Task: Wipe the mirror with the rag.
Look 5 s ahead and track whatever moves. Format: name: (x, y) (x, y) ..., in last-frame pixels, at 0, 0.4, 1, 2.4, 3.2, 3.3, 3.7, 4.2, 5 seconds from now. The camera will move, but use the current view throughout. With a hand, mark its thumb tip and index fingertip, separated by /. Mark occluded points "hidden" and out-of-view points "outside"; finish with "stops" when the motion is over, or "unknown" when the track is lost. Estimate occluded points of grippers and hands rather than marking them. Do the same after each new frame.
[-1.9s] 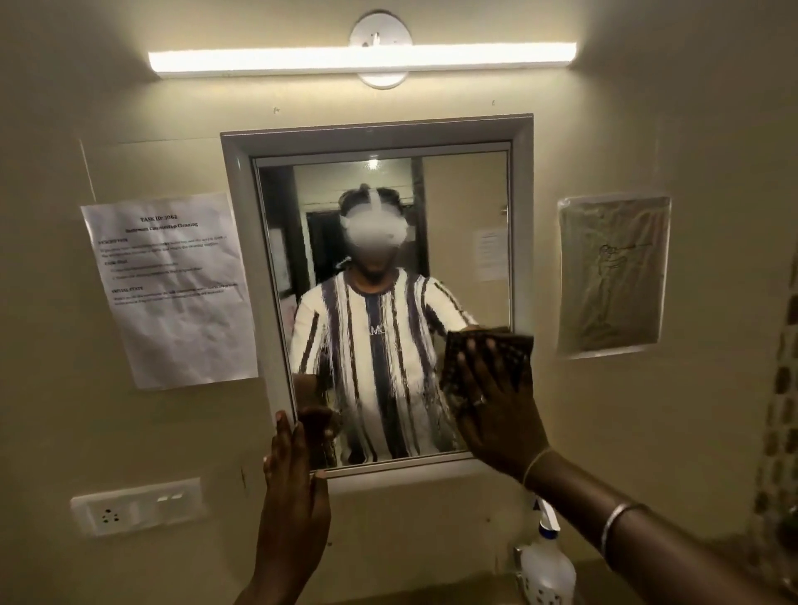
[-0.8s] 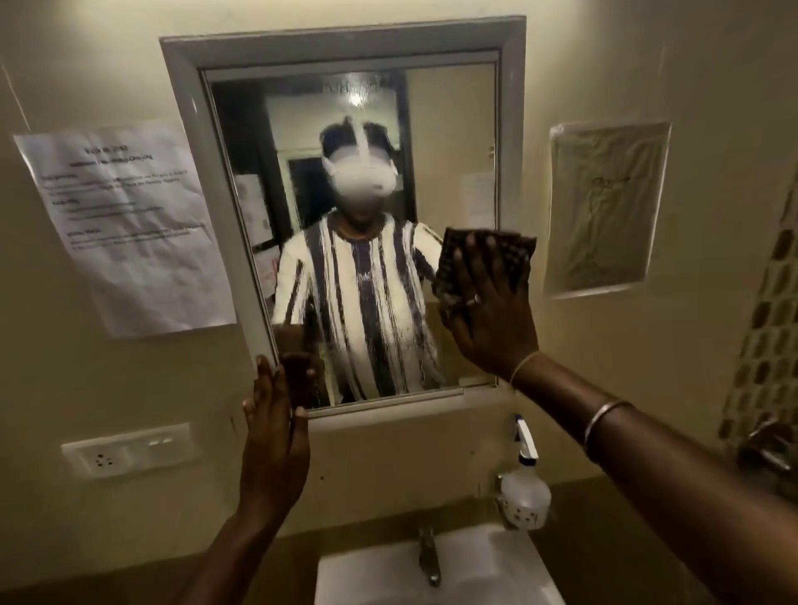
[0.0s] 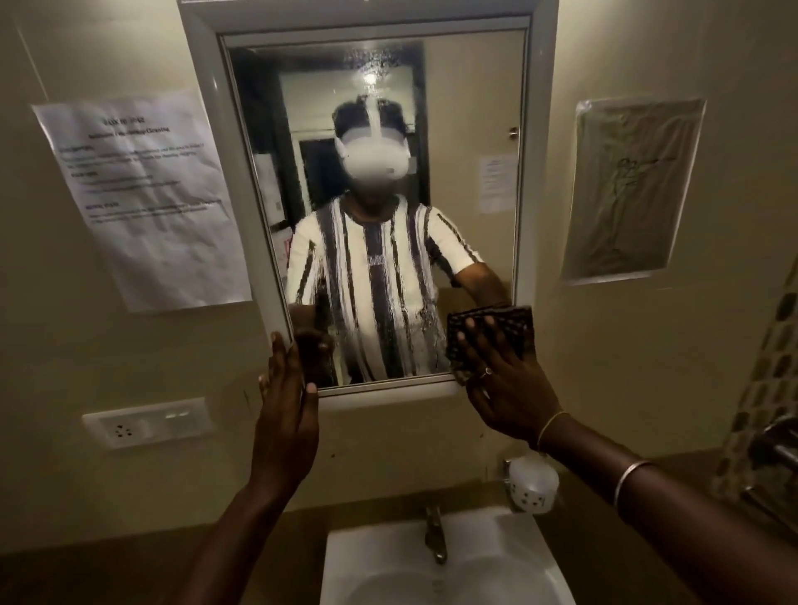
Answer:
dark checkered rag: (490, 343) (455, 229) (446, 378) (347, 244) (342, 392) (337, 381) (294, 180) (287, 87) (487, 83)
left hand: (312, 386)/(292, 341) (309, 385)/(290, 340) (311, 385)/(291, 340) (299, 385)/(276, 337) (276, 380)/(269, 340) (271, 380)/(265, 343) (261, 383)/(262, 348) (280, 381)/(265, 343) (293, 381)/(271, 344)
right hand: (470, 375)/(467, 328) (415, 260)/(428, 208) (431, 414)/(422, 370) (317, 278)/(313, 225) (337, 433)/(312, 391) (335, 418)/(308, 378) (265, 220)/(253, 154) (256, 134)/(239, 59) (452, 122)/(462, 47)

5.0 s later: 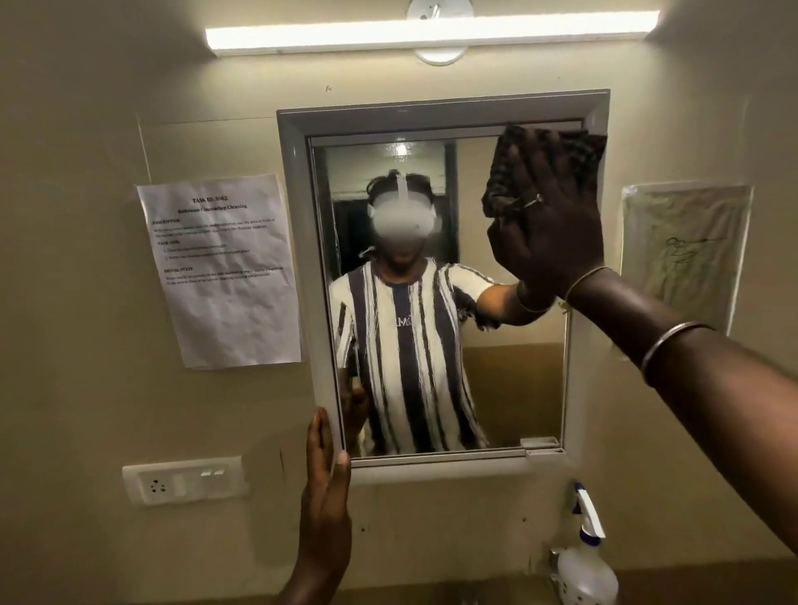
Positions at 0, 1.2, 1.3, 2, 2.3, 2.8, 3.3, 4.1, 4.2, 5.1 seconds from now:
dark checkered rag: (544, 176) (547, 421) (546, 422) (521, 425) (501, 430) (397, 440) (379, 259) (508, 239) (503, 245) (448, 404)
right hand: (508, 208)/(520, 146) (525, 453)/(527, 404) (525, 455)/(526, 406) (533, 463)/(497, 446) (520, 465)/(496, 463) (420, 486)/(376, 467) (386, 300)/(351, 287) (471, 271)/(479, 219) (466, 278)/(477, 228) (433, 443)/(416, 400)

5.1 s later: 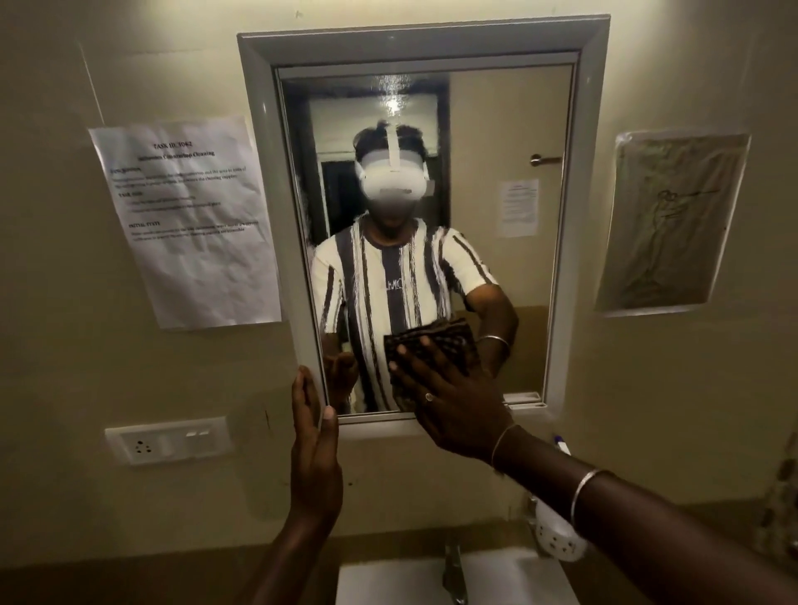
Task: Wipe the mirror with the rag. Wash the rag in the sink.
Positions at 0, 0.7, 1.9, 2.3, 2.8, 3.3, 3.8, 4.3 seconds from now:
dark checkered rag: (431, 361) (471, 222) (426, 433) (425, 499) (396, 592) outside (394, 584) (403, 579)
left hand: (329, 405)/(303, 371) (327, 409)/(303, 371) (410, 449)/(421, 444) (411, 492)/(426, 488) (381, 586)/(395, 583) outside (388, 588)/(386, 583) (396, 586)/(389, 579)
right hand: (416, 399)/(399, 357) (432, 249)/(443, 202) (427, 472)/(403, 434) (417, 541)/(410, 483) outside/(410, 564) outside/(405, 601) (406, 583)/(409, 566) (422, 571)/(421, 559)

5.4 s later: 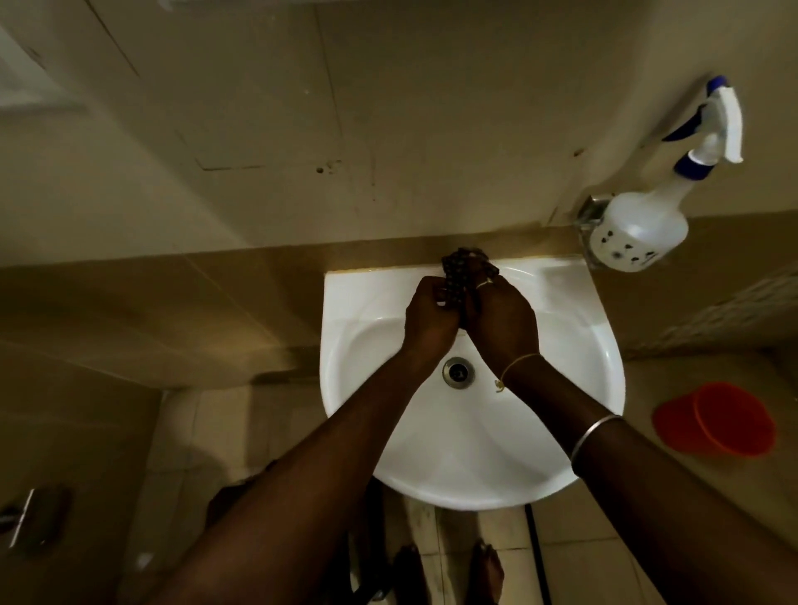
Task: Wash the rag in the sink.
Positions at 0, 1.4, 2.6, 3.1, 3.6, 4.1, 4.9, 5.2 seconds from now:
dark checkered rag: (464, 279) (474, 324) (463, 256) (462, 251) (473, 249) (457, 273) (455, 293) (472, 310)
left hand: (463, 306)/(454, 288) (469, 342)/(466, 339) (455, 347)/(448, 325) (454, 342)/(448, 321) (445, 333)/(438, 312) (418, 336)/(412, 318) (421, 347)/(414, 330) (425, 343)/(419, 326)
right hand: (468, 290)/(467, 266) (475, 331)/(476, 303) (469, 223)/(452, 246) (450, 240)/(453, 251) (456, 277)/(458, 256) (451, 313)/(457, 301) (465, 326)/(447, 303) (477, 334)/(470, 306)

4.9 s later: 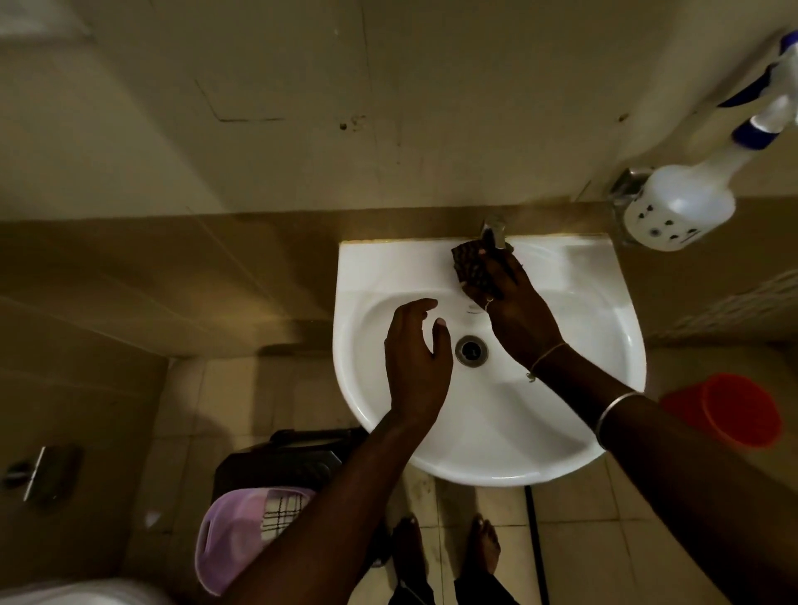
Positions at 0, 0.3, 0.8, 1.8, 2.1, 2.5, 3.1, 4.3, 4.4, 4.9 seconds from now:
dark checkered rag: (476, 267) (495, 285) (494, 228) (469, 324) (440, 322) (426, 308) (431, 252) (356, 277) (355, 294) (372, 394)
left hand: (441, 320)/(434, 302) (445, 316)/(440, 298) (441, 313)/(436, 297) (462, 305)/(464, 299) (440, 300)/(434, 297) (414, 276)/(412, 277) (419, 284)/(426, 254) (341, 315)/(343, 281) (337, 337)/(340, 298) (365, 451)/(379, 396)
right hand: (485, 302)/(467, 278) (500, 310)/(494, 280) (481, 233)/(476, 217) (481, 305)/(458, 299) (461, 311)/(448, 294) (438, 290)/(438, 287) (422, 294)/(435, 255) (345, 321)/(356, 281) (343, 342)/(355, 301) (376, 434)/(383, 389)

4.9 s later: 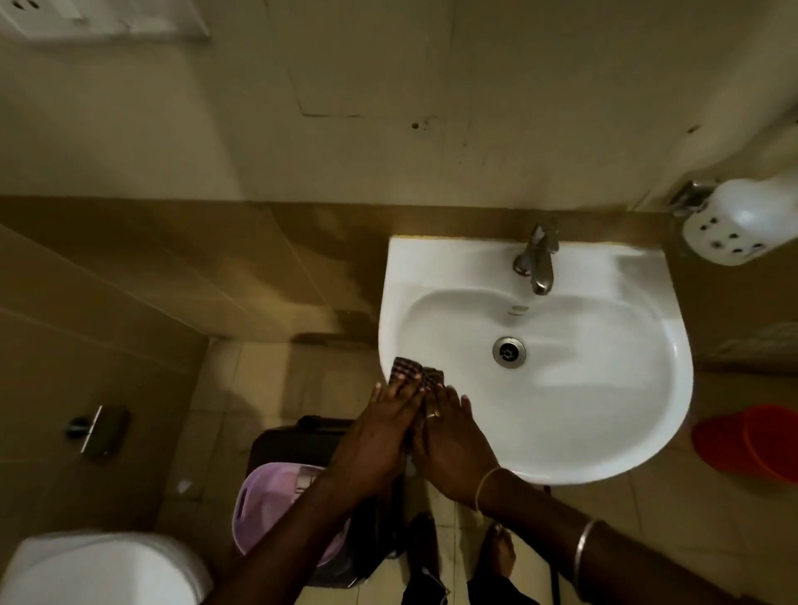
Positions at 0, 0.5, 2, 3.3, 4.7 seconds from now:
dark checkered rag: (415, 382) (428, 397) (628, 436) (660, 280) (656, 277)
left hand: (406, 435)/(422, 384) (398, 451)/(422, 407) (601, 504)/(622, 442) (647, 328)/(651, 283) (660, 320)/(655, 277)
right hand: (417, 420)/(425, 378) (424, 439)/(437, 406) (608, 488)/(633, 437) (652, 309)/(662, 273) (644, 314)/(655, 271)

